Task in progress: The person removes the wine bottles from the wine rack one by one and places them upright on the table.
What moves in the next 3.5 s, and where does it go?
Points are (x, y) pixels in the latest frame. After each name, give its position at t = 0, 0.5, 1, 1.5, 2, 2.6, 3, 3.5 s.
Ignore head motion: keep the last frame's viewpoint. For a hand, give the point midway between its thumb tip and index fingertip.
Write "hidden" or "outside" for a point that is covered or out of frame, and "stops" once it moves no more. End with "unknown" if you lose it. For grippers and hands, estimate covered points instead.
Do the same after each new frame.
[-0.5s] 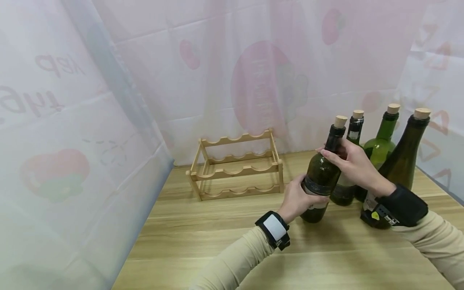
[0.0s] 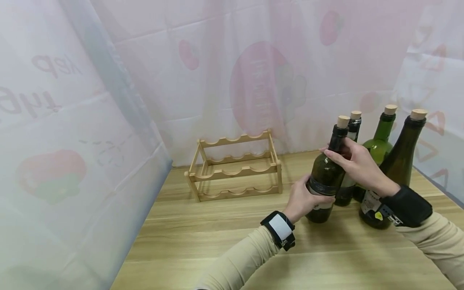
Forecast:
dark wine bottle with cork: (326, 176) (333, 176) (338, 176) (345, 178) (348, 179) (350, 182) stops
left hand: (321, 187) (328, 188) (333, 188) (341, 189) (345, 191) (346, 193) stops
right hand: (319, 150) (328, 149) (332, 149) (339, 150) (344, 153) (344, 155) (343, 157) (344, 161)

